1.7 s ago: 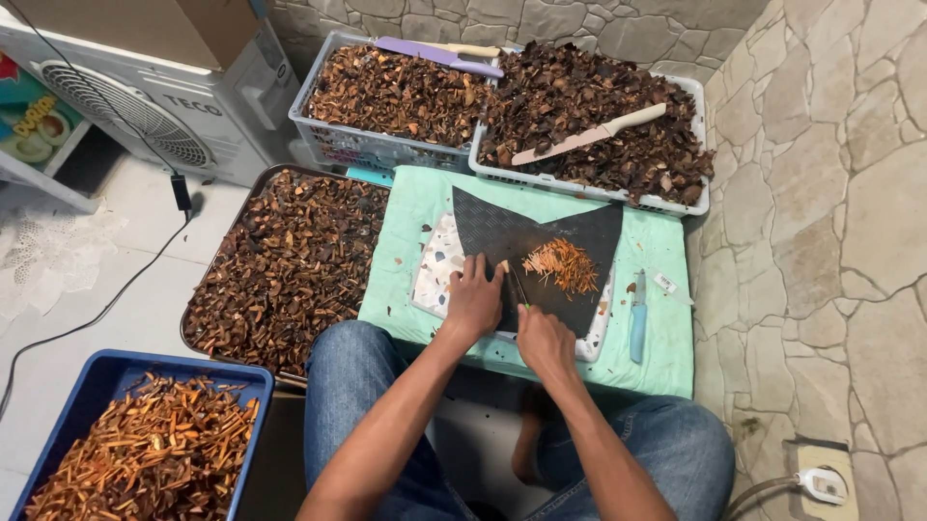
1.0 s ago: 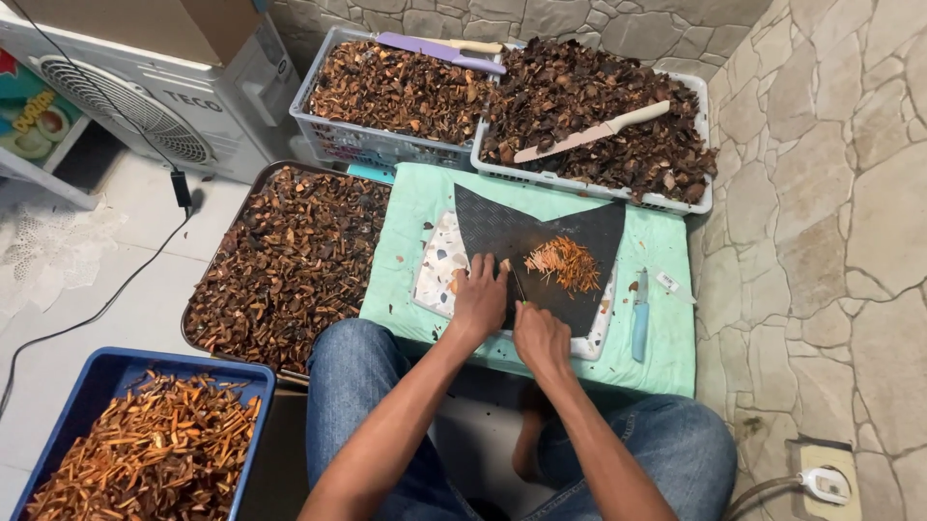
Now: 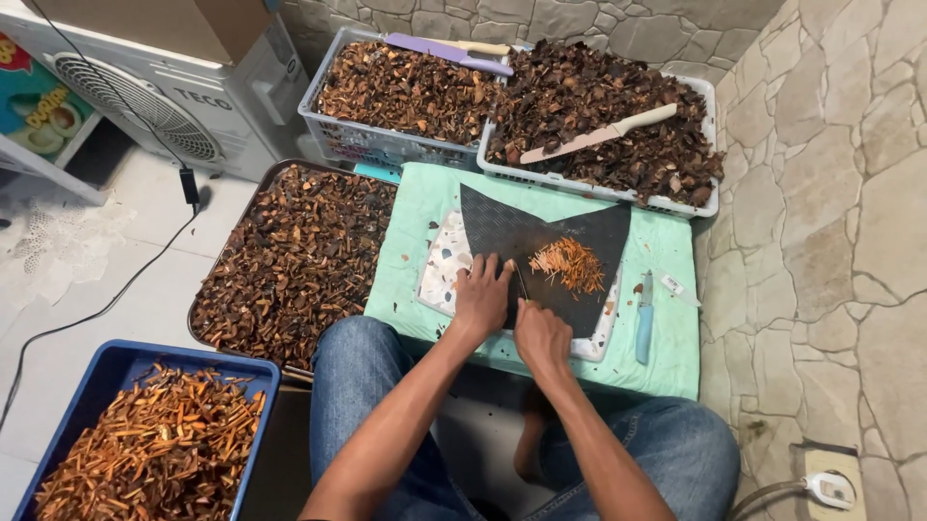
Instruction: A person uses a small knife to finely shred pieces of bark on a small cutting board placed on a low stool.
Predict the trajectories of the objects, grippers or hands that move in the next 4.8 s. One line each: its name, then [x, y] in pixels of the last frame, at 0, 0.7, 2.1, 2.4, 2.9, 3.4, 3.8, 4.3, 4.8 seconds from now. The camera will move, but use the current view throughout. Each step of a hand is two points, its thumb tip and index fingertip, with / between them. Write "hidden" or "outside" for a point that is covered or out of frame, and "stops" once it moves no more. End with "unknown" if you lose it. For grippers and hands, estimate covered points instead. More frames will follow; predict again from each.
small green-handled knife: [524, 292] [523, 288] [522, 290] [521, 287] [522, 289] [516, 288] [521, 293] [532, 293] [547, 289]
left hand: [494, 297]/[507, 266] [491, 295]/[508, 266] [490, 297]/[506, 265] [496, 297]/[510, 264] [491, 302]/[504, 267] [494, 297]/[504, 266] [492, 299]/[503, 264] [472, 266]/[477, 264] [465, 275]/[462, 268]
right hand: [520, 301]/[530, 323] [517, 292]/[525, 314] [515, 294]/[526, 317] [513, 294]/[524, 312] [515, 293]/[526, 315] [511, 292]/[519, 310] [518, 301]/[529, 325] [528, 297]/[537, 319] [542, 296]/[551, 318]

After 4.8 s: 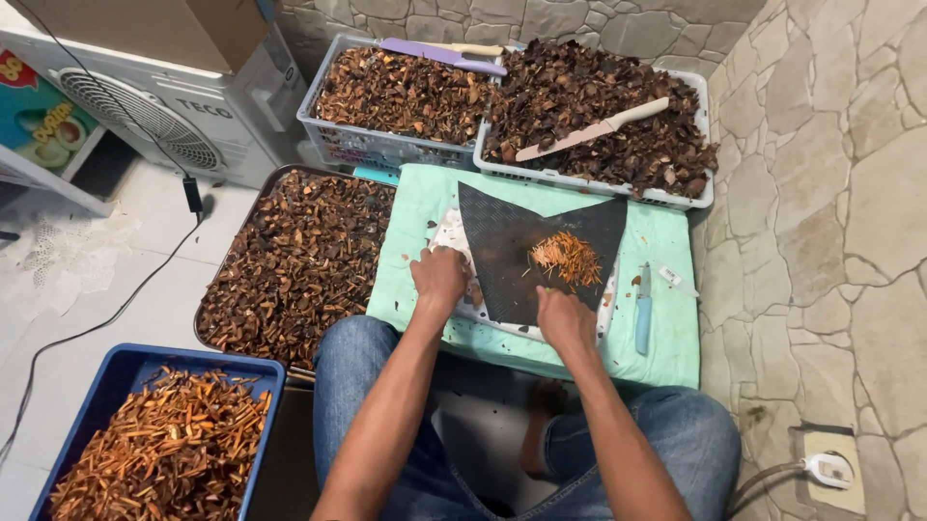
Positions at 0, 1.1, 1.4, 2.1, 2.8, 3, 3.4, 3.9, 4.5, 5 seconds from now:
small green-handled knife: [545, 284] [541, 288] [527, 291] [527, 292] [525, 295] [524, 295] [518, 287] [529, 290] stops
left hand: [463, 272]/[460, 266] [496, 264]/[491, 258] stops
right hand: [540, 290]/[549, 312] [538, 296]/[547, 311] [523, 301]/[535, 313] [522, 303]/[534, 315] [523, 307]/[534, 318] [522, 306]/[530, 319] [513, 295]/[522, 310] [523, 299]/[534, 316] [520, 299]/[533, 317] [533, 292]/[540, 315]

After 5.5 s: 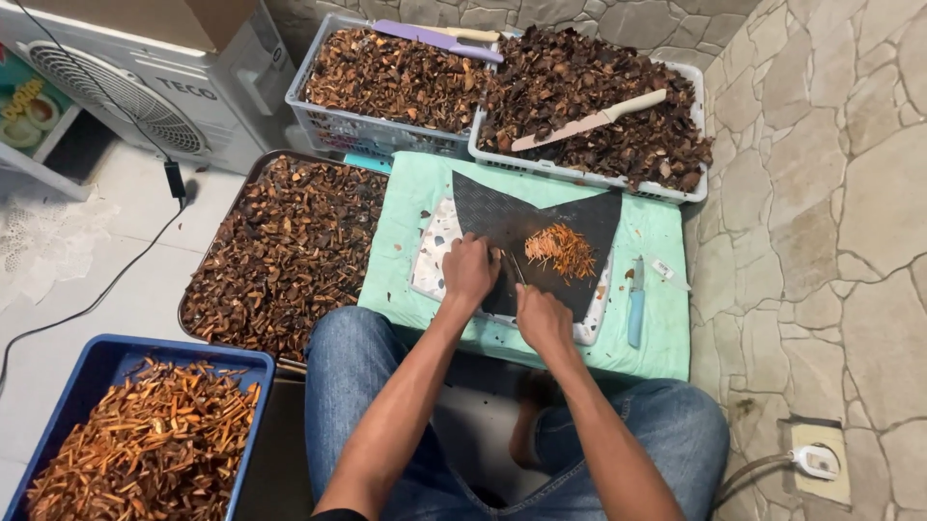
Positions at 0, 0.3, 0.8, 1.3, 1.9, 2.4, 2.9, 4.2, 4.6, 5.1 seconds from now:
right hand: [519, 286]/[528, 309] [523, 285]/[532, 309] [516, 291]/[526, 308] [515, 292]/[526, 307] [510, 278]/[516, 297] [519, 282]/[526, 308] [533, 270]/[521, 297] [531, 279]/[534, 301] stops

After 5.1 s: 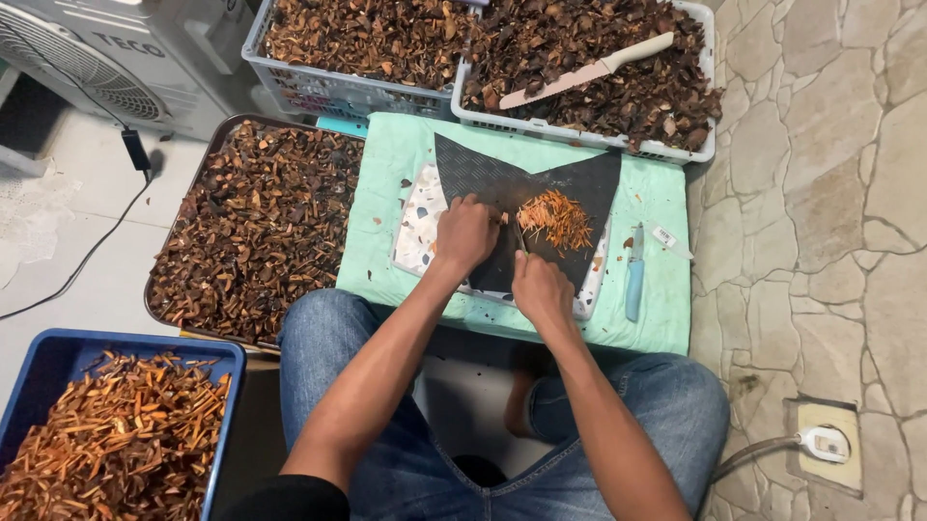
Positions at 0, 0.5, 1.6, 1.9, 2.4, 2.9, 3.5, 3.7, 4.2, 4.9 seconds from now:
small green-handled knife: [523, 247] [517, 250] [517, 252] [515, 247] [516, 246] [524, 243] [511, 258] stops
left hand: [491, 222]/[495, 220] [493, 228]/[490, 223] [483, 229]/[482, 216] [483, 225]/[480, 217] [483, 229]/[474, 217] [482, 220]/[474, 216] [487, 226]/[482, 214] stops
right hand: [523, 251]/[525, 276] [515, 254]/[517, 280] [516, 256]/[520, 285] [513, 251]/[519, 278] [513, 251]/[523, 274] [519, 247]/[530, 270] [506, 270]/[514, 283] [505, 271]/[512, 284] stops

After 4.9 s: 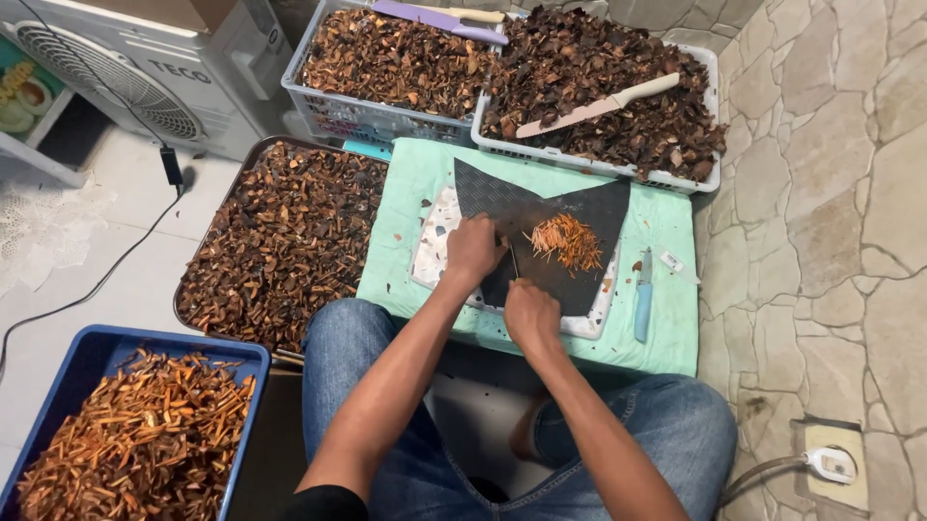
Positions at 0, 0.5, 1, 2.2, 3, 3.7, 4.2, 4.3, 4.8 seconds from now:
right hand: [515, 284]/[518, 300] [513, 273]/[524, 290] [527, 290]/[536, 311] [526, 294]/[533, 307] [522, 288]/[527, 307] [522, 289]/[527, 310] [520, 285]/[523, 306] [520, 283]/[522, 304] [516, 275]/[515, 294]

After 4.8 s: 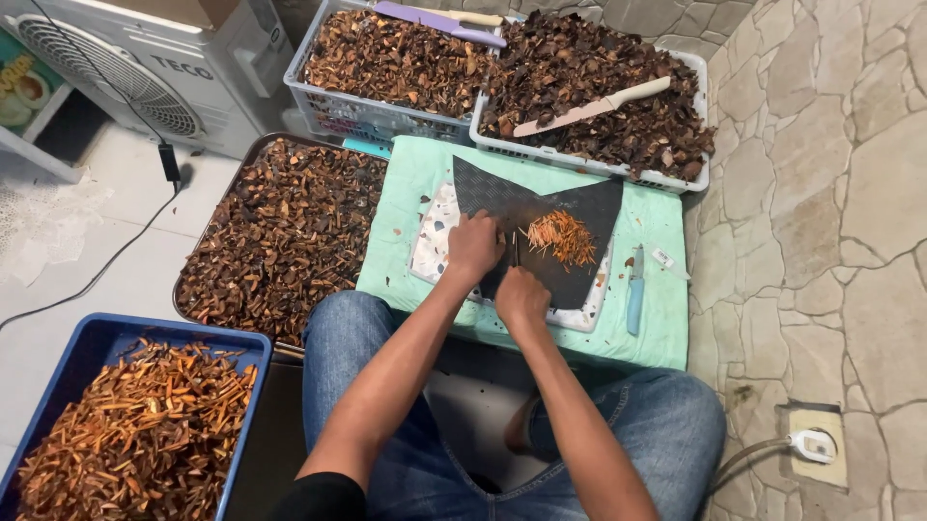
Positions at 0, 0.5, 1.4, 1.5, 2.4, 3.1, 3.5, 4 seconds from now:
small green-handled knife: [517, 263] [517, 282] [545, 269] [532, 272] [521, 274] [520, 265] [525, 280] [532, 276]
right hand: [513, 269]/[511, 288] [521, 304]/[530, 295] [541, 278]/[548, 296] [530, 279]/[537, 297] [518, 282]/[527, 298] [517, 272]/[524, 290] [530, 284]/[529, 327] [528, 284]/[536, 300]

